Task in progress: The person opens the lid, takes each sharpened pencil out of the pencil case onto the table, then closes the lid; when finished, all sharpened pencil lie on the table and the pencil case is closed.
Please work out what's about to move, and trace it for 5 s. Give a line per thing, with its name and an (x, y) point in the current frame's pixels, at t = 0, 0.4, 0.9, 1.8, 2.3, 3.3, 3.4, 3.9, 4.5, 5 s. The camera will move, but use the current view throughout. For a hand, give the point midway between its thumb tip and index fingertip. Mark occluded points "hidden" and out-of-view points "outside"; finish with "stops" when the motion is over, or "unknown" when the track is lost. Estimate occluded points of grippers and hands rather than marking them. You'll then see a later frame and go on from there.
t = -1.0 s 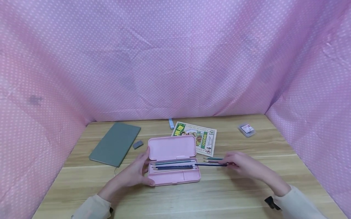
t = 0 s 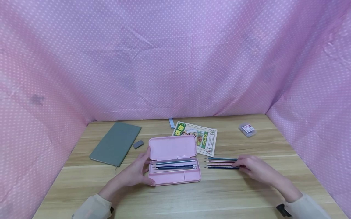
dark blue pencil: (226, 167) (227, 167) (227, 167) (231, 167) (235, 168) stops
right hand: (236, 170) (237, 169) (236, 168) (196, 164) (185, 168) (181, 168) stops

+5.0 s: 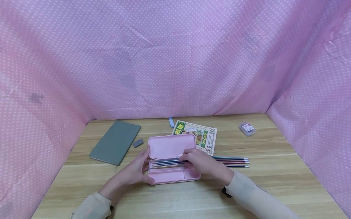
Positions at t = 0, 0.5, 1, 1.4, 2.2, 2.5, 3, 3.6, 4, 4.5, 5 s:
dark striped pencil: (175, 162) (184, 159) (208, 159) (224, 162) (233, 171) (233, 172) (230, 171) (226, 168) (225, 168) (236, 167) (236, 167)
right hand: (181, 165) (189, 164) (215, 164) (234, 167) (243, 176) (241, 176) (239, 175) (235, 172) (233, 170) (218, 162) (192, 164)

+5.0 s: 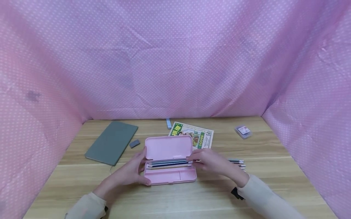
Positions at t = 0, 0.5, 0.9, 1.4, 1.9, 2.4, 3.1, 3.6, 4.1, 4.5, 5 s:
yellow pencil: (169, 167) (169, 167) (169, 167) (169, 167) (169, 168) (170, 169) (175, 160) (219, 162) (222, 168) (223, 172) (224, 172)
right hand: (188, 165) (177, 169) (177, 170) (177, 169) (177, 169) (177, 168) (191, 162) (214, 165) (229, 173) (235, 176) (236, 176)

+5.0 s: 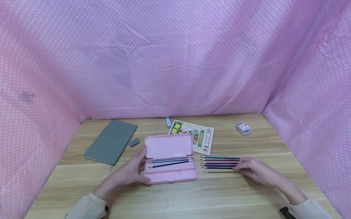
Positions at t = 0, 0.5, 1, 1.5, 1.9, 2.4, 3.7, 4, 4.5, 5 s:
right hand: (237, 174) (236, 173) (233, 169) (208, 162) (189, 160) (179, 163) (178, 167) (178, 167) (178, 168) (178, 163)

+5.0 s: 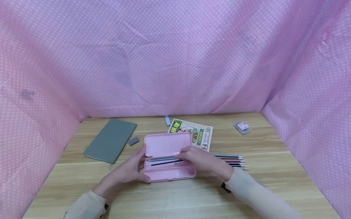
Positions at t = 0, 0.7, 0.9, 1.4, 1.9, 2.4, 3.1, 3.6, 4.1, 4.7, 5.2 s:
dark navy pencil: (169, 162) (189, 154) (204, 156) (221, 164) (223, 169) (222, 169) (220, 169) (213, 169) stops
right hand: (178, 161) (200, 158) (209, 159) (229, 169) (234, 173) (234, 172) (232, 172) (228, 168) (206, 157) (178, 160) (175, 161)

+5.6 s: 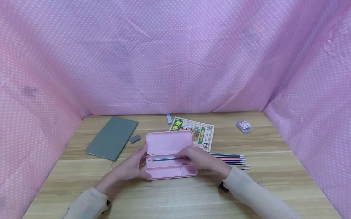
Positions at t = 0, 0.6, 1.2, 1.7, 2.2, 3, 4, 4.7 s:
teal striped pencil: (170, 159) (170, 160) (170, 162) (170, 163) (173, 155) (222, 159) (230, 174) (227, 174)
right hand: (176, 161) (176, 162) (177, 163) (178, 163) (183, 158) (230, 164) (242, 178) (239, 176)

